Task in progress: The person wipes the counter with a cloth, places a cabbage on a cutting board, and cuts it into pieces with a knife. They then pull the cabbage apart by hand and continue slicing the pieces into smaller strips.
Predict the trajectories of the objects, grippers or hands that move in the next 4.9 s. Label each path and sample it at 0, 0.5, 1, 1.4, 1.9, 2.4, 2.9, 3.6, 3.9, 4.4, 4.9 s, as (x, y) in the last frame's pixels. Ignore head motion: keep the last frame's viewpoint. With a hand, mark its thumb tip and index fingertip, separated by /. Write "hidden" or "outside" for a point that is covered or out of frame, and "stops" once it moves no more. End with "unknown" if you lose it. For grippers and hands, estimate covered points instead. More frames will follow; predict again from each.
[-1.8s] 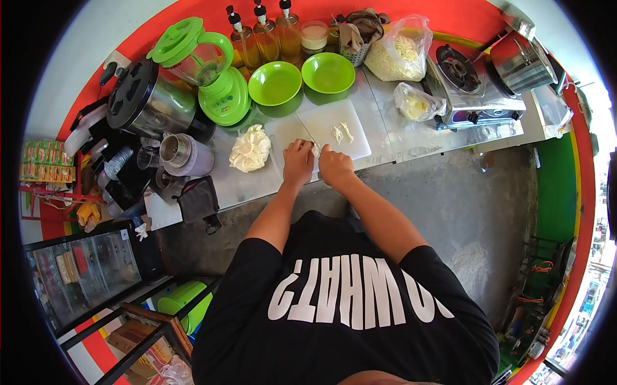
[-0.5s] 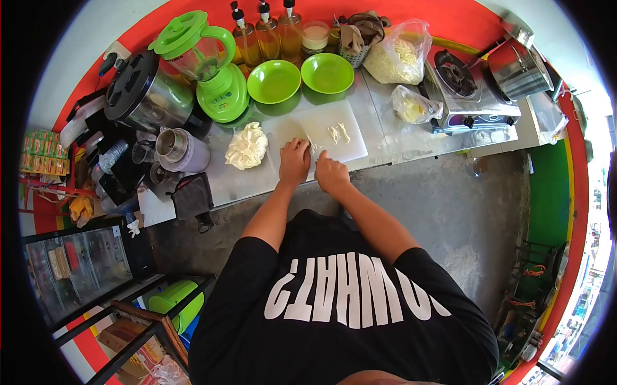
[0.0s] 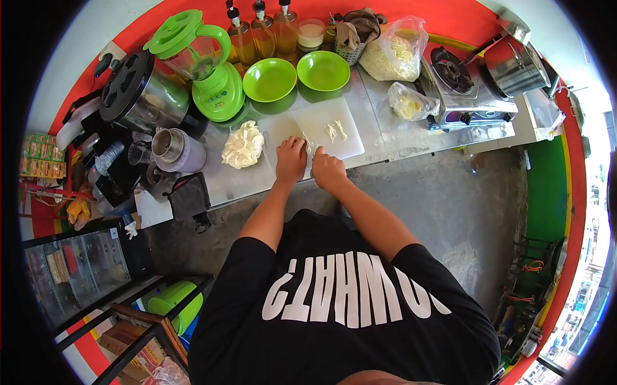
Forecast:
kitchen knife: (309, 144) (305, 138) (304, 138) (324, 130) (305, 142) (304, 144) (303, 137) (305, 141) (300, 136) (303, 137) (311, 143)
right hand: (317, 164)/(323, 159) (316, 162)/(321, 156) (311, 160)/(321, 157) (334, 155)/(343, 153) (322, 164)/(331, 160) (320, 164)/(327, 160) (320, 159)/(329, 153) (321, 163)/(331, 159) (313, 157)/(323, 154) (315, 159)/(326, 156) (324, 165)/(334, 161)

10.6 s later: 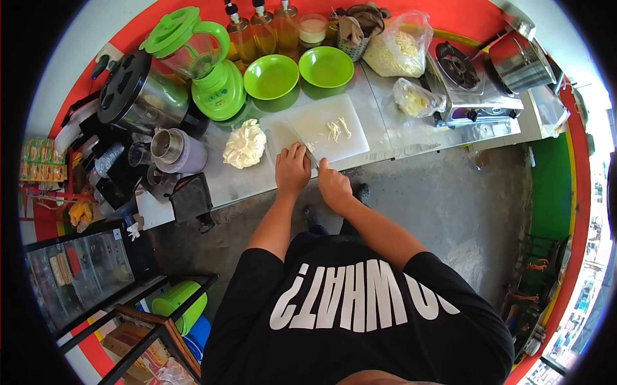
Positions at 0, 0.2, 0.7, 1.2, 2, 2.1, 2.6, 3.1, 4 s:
kitchen knife: (306, 147) (304, 142) (319, 139) (313, 143) (308, 137) stops
right hand: (325, 175)/(327, 167) (324, 171)/(326, 163) (335, 173)/(340, 163) (328, 176)/(331, 166) (326, 167)/(330, 157) stops

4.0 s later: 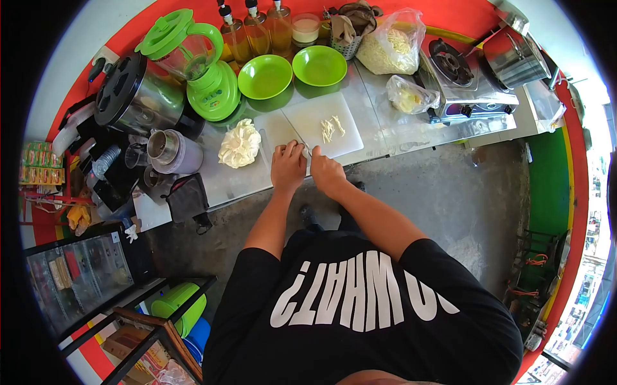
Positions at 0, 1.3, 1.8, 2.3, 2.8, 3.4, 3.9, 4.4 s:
kitchen knife: (300, 136) (316, 139) (315, 140) (309, 143) (307, 147) (303, 138) stops
right hand: (319, 166)/(321, 157) (331, 163)/(340, 159) (331, 164)/(340, 161) (334, 174)/(335, 165) (327, 173)/(329, 168) (321, 171)/(324, 158) (319, 168)/(322, 161) (318, 173)/(321, 163)

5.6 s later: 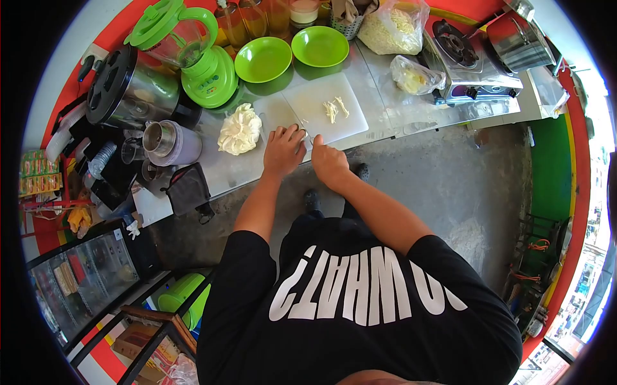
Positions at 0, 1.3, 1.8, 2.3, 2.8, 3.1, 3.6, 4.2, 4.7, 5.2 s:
right hand: (318, 152)/(321, 145) (321, 160)/(324, 152) (331, 163)/(333, 148) (324, 162)/(325, 150) (322, 159)/(325, 149) (320, 159)/(323, 149) (319, 161)/(322, 152) (320, 157)/(322, 148) stops

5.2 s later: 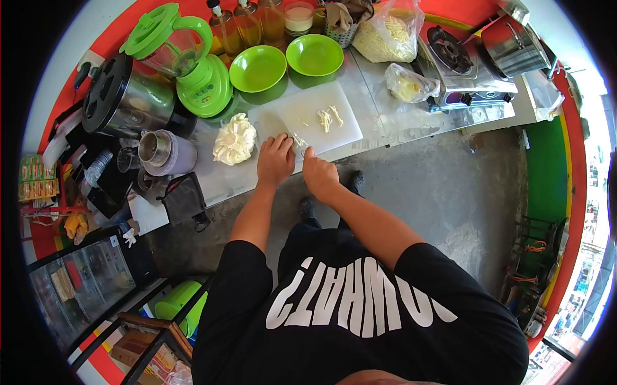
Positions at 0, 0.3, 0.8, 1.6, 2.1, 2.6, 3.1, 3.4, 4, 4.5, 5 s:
kitchen knife: (294, 138) (297, 144) (294, 141) (291, 135) (289, 134) (288, 135) (292, 138) (315, 128) (297, 136) (293, 133) (292, 132)
right hand: (310, 165)/(313, 159) (313, 174)/(316, 165) (311, 171)/(314, 162) (309, 169)/(311, 157) (308, 167)/(310, 158) (307, 167)/(310, 158) (316, 173)/(318, 163) (330, 166)/(335, 155) (319, 171)/(320, 159) (313, 163)/(316, 154) (311, 161)/(315, 154)

